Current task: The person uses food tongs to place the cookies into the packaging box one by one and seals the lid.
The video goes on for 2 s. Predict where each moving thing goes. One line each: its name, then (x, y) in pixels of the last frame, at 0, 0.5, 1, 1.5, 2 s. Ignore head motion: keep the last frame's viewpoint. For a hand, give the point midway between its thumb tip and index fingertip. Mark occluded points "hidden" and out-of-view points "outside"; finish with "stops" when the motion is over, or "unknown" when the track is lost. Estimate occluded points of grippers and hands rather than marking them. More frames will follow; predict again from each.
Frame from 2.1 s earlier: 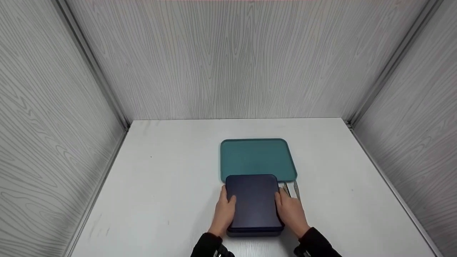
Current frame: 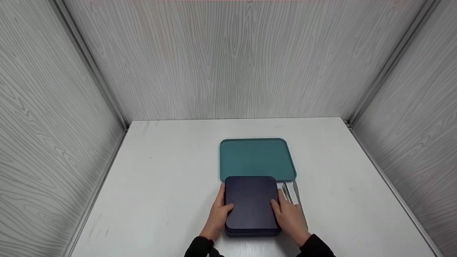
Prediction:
left hand: (225, 189) (238, 184) (242, 188) stops
right hand: (273, 191) (268, 185) (258, 188) stops

